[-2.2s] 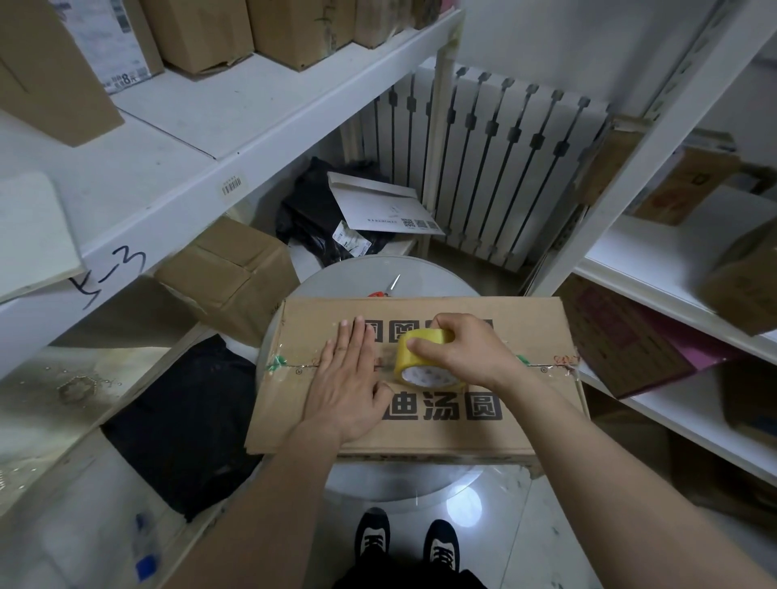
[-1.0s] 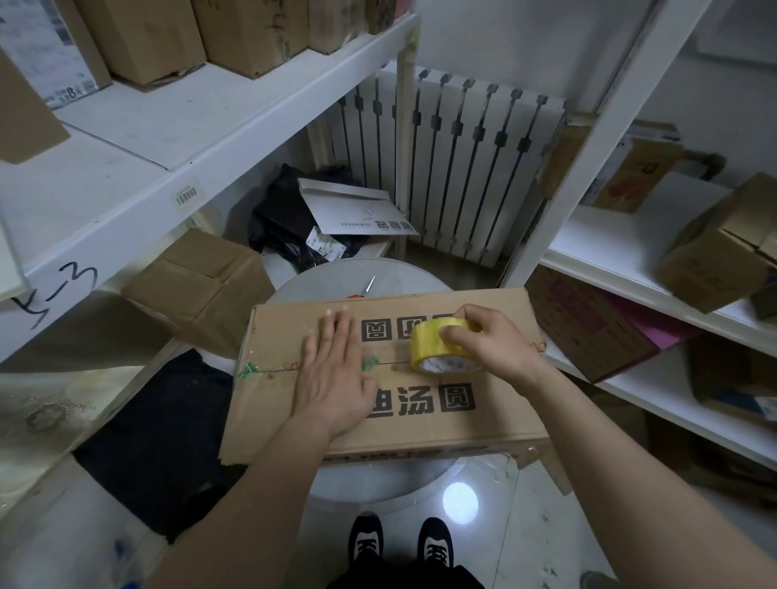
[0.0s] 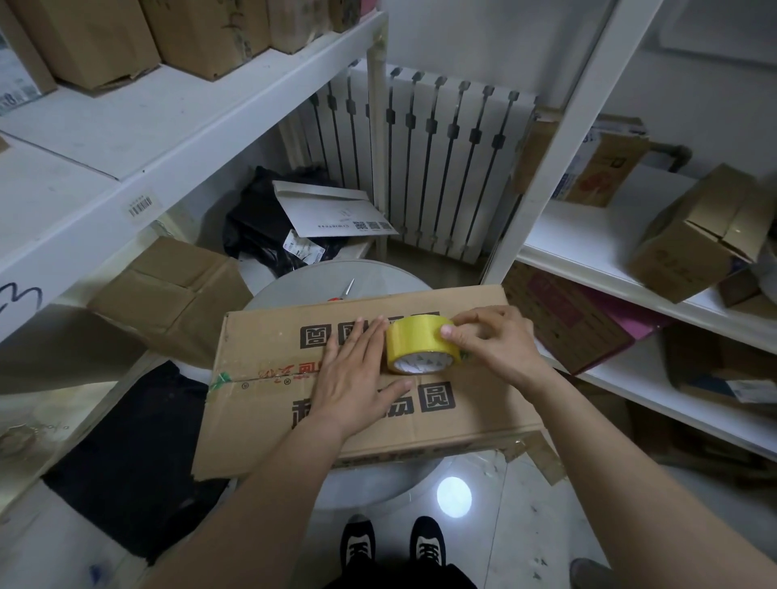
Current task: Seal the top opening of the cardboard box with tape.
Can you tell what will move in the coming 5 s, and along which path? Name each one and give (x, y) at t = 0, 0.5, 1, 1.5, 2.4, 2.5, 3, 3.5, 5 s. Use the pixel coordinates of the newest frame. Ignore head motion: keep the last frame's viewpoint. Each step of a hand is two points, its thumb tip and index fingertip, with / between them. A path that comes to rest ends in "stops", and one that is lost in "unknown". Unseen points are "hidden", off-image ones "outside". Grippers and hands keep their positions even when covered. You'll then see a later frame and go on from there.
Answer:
cardboard box with printed Chinese characters: (367, 379) (344, 375) stops
yellow tape roll: (422, 344) (399, 338) (385, 339) (394, 337) (444, 332) (445, 331) (454, 333) (467, 331) hidden
left hand: (414, 375)/(382, 312) (392, 363)/(359, 309) (385, 370)/(349, 312) (384, 371)/(350, 310) (386, 371)/(350, 309) (387, 367)/(351, 306) (421, 358)/(397, 304) (424, 358)/(400, 303) (427, 362)/(398, 304)
right hand: (436, 330)/(448, 325) (442, 322)/(466, 307) (384, 319)/(396, 332) (381, 320)/(404, 327) (425, 316)/(448, 314) (427, 315)/(449, 313) (435, 318)/(467, 324) (455, 321)/(473, 323) (496, 313)/(494, 300)

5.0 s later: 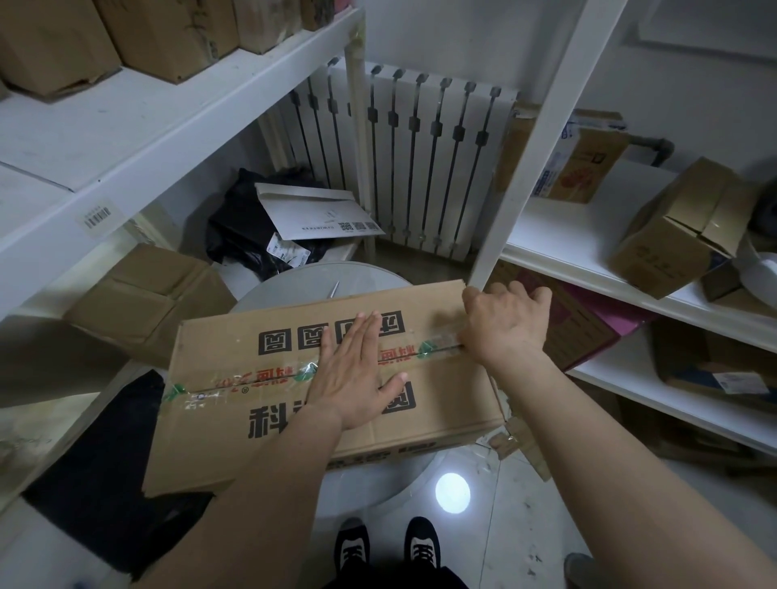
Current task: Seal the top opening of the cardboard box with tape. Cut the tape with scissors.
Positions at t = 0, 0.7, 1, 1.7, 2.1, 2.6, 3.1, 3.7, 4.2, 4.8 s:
cardboard box with printed Chinese characters: (323, 383) (321, 381) (323, 380) (324, 379) (316, 379) (316, 380) (339, 375) stops
yellow tape roll: hidden (495, 329) (495, 327) (505, 339) (496, 337) (490, 335) (521, 325) stops
red-handled scissors: (334, 290) (334, 290) (334, 290) (334, 290) (334, 290) (334, 290) (328, 300) (322, 313) (324, 317) (376, 212)
left hand: (405, 367)/(375, 308) (460, 375)/(426, 302) (459, 375)/(422, 303) (464, 371)/(436, 301) (469, 374)/(465, 320) (459, 352)/(448, 314) (349, 262)/(348, 259) (327, 299)/(324, 292) (326, 314)/(327, 291) (383, 208)/(381, 210)
right hand: (473, 315)/(472, 302) (480, 317)/(499, 321) (477, 315)/(490, 311) (489, 329)/(499, 329) (480, 325)/(489, 320) (473, 328)/(481, 329) (387, 260)/(391, 251) (354, 260)/(357, 261) (349, 270)/(348, 268) (402, 197)/(399, 211)

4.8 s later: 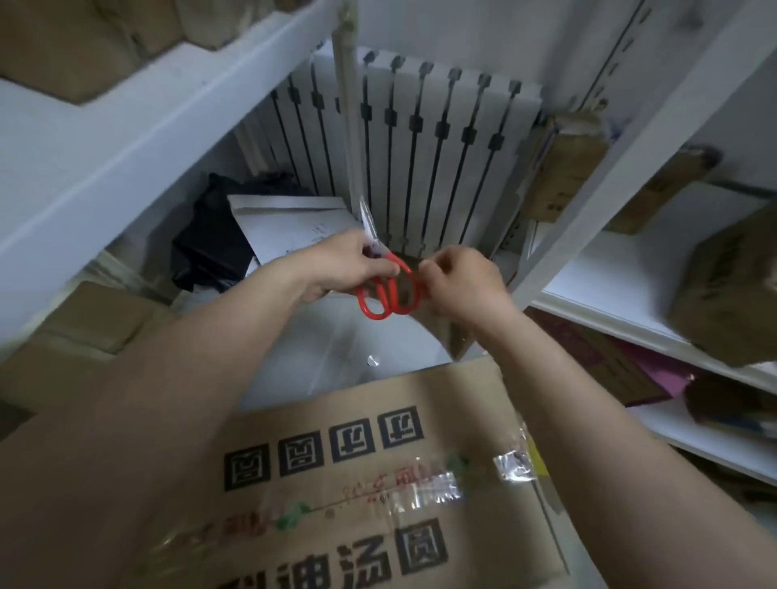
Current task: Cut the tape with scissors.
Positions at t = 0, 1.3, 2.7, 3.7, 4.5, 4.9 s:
cardboard box with printed Chinese characters: (364, 488) (364, 488) (364, 488) (364, 488) (364, 488) (311, 498)
yellow tape roll: (535, 457) (580, 449) (584, 433) (614, 387) (604, 398) (592, 414)
red-handled scissors: (384, 272) (693, 529) (615, 552) (595, 529) (635, 410) (622, 411)
left hand: (394, 270)/(393, 275) (587, 449)/(573, 420) (559, 414)/(577, 424) (582, 386)/(598, 385) (569, 419)/(575, 389) (556, 483)/(557, 459)
right hand: (423, 260)/(417, 277) (666, 535)/(670, 556) (610, 546)/(599, 588) (584, 514)/(583, 544) (599, 422)/(611, 408) (589, 429)/(600, 409)

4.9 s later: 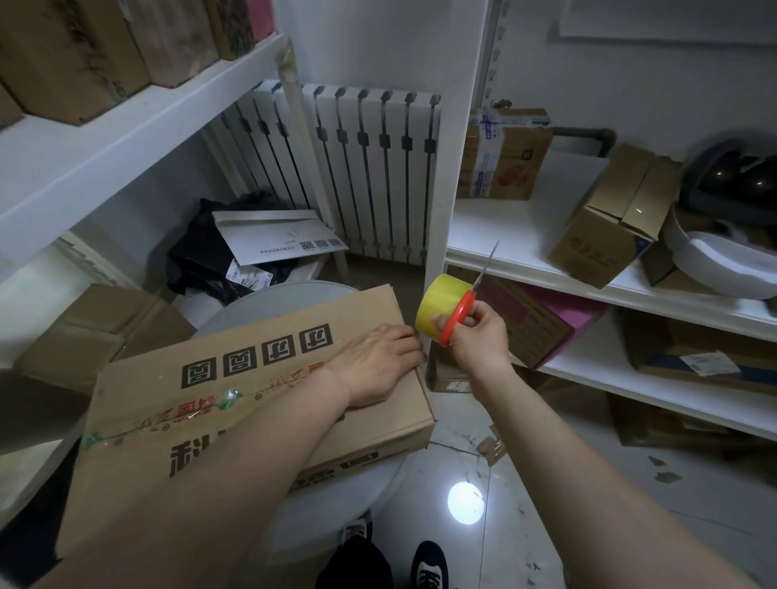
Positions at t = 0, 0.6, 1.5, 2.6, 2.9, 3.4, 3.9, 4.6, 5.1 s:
yellow tape roll: (444, 307) (414, 301) (280, 359) (276, 342) (282, 339) (284, 349) (289, 344) (294, 342) (290, 349)
red-handled scissors: (465, 302) (444, 288) (312, 314) (294, 321) (297, 320) (294, 327) (299, 322) (301, 319) (293, 326)
left hand: (417, 357)/(431, 350) (369, 322)/(370, 287) (256, 380)/(287, 318) (277, 357)/(263, 298) (279, 354)/(265, 302) (262, 345)/(259, 331) (270, 340)/(269, 315) (272, 334)/(270, 309) (261, 336)/(261, 342)
right hand: (437, 314)/(450, 304) (413, 297)/(423, 292) (285, 345)/(295, 331) (271, 352)/(280, 326) (274, 349)/(285, 324) (277, 356)/(283, 324) (281, 352)/(289, 320) (285, 341)/(291, 314) (281, 347)/(287, 327)

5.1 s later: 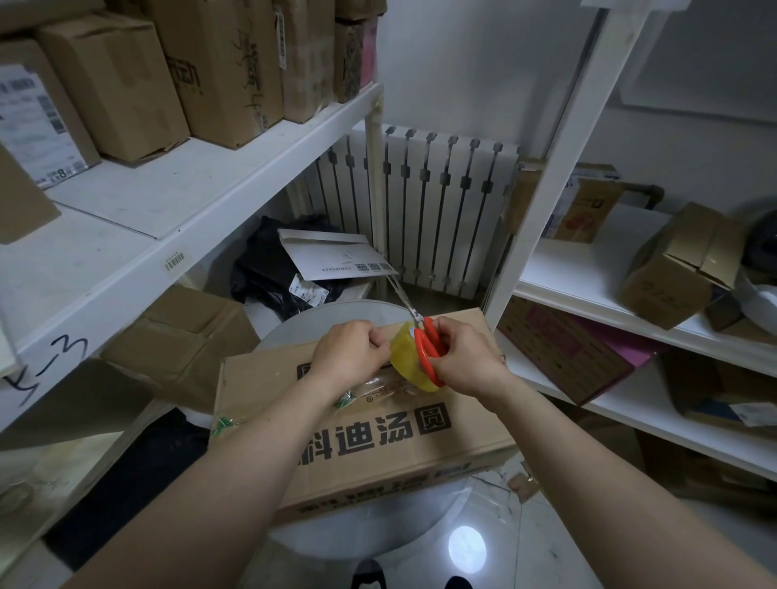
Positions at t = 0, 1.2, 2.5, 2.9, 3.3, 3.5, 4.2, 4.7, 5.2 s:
cardboard box with printed Chinese characters: (358, 413) (358, 413) (358, 413) (358, 413) (364, 407) (360, 407) (339, 410) (324, 410) (345, 400)
yellow tape roll: (415, 356) (418, 350) (435, 344) (459, 351) (512, 356) (535, 362) (493, 350) (433, 317) (412, 302)
red-handled scissors: (424, 335) (433, 332) (445, 325) (471, 326) (534, 342) (559, 355) (513, 349) (453, 320) (428, 307)
left hand: (385, 343)/(384, 348) (394, 336)/(399, 348) (416, 317)/(408, 283) (433, 311)/(426, 277) (396, 344)/(369, 314) (393, 352)/(363, 327) (372, 351)/(333, 336) (305, 335)/(267, 338) (294, 352)/(264, 373)
right hand: (413, 353)/(417, 336) (420, 351)/(424, 329) (432, 328)/(445, 336) (461, 338)/(474, 332) (518, 349)/(522, 349) (522, 360)/(531, 352) (485, 355)/(493, 343) (430, 323)/(437, 311) (409, 314)/(414, 298)

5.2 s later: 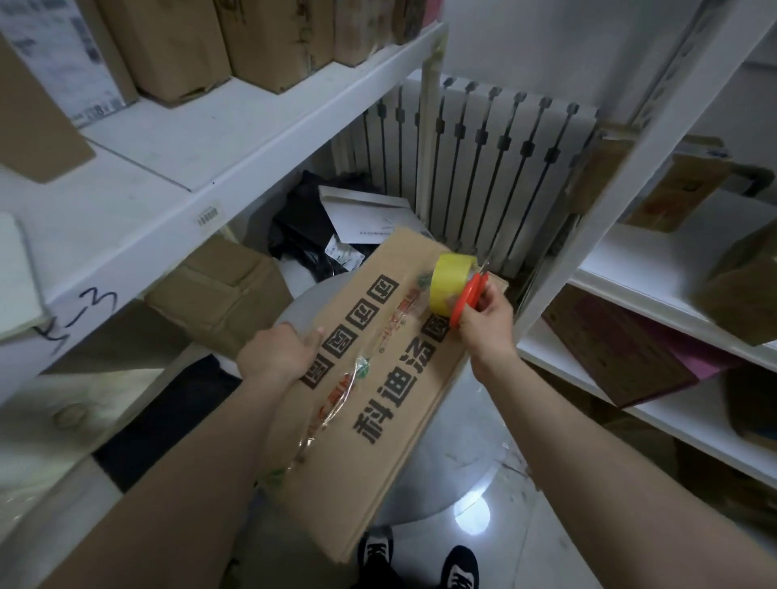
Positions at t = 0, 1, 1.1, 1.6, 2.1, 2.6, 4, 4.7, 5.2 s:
cardboard box with printed Chinese characters: (370, 376) (429, 371) stops
yellow tape roll: (453, 284) (434, 331) (435, 335) (434, 369) (465, 395) (483, 450) (520, 514) (557, 518) (562, 508)
red-handled scissors: (471, 293) (463, 325) (461, 323) (462, 353) (536, 396) (534, 441) (539, 476) (510, 450) (516, 452)
left hand: (322, 324)/(290, 341) (381, 304)/(360, 288) (424, 304)/(401, 283) (423, 323)/(419, 332) (414, 353)/(414, 365) (430, 409)/(435, 417) (375, 436)/(378, 446) (349, 447)/(351, 452) (339, 447)/(343, 451)
right hand: (448, 297)/(456, 280) (436, 328)/(439, 313) (435, 334)/(438, 318) (433, 368)/(441, 351) (488, 420)/(507, 392) (498, 474)/(492, 425) (520, 519)/(516, 476) (499, 460)/(516, 462) (505, 466)/(528, 468)

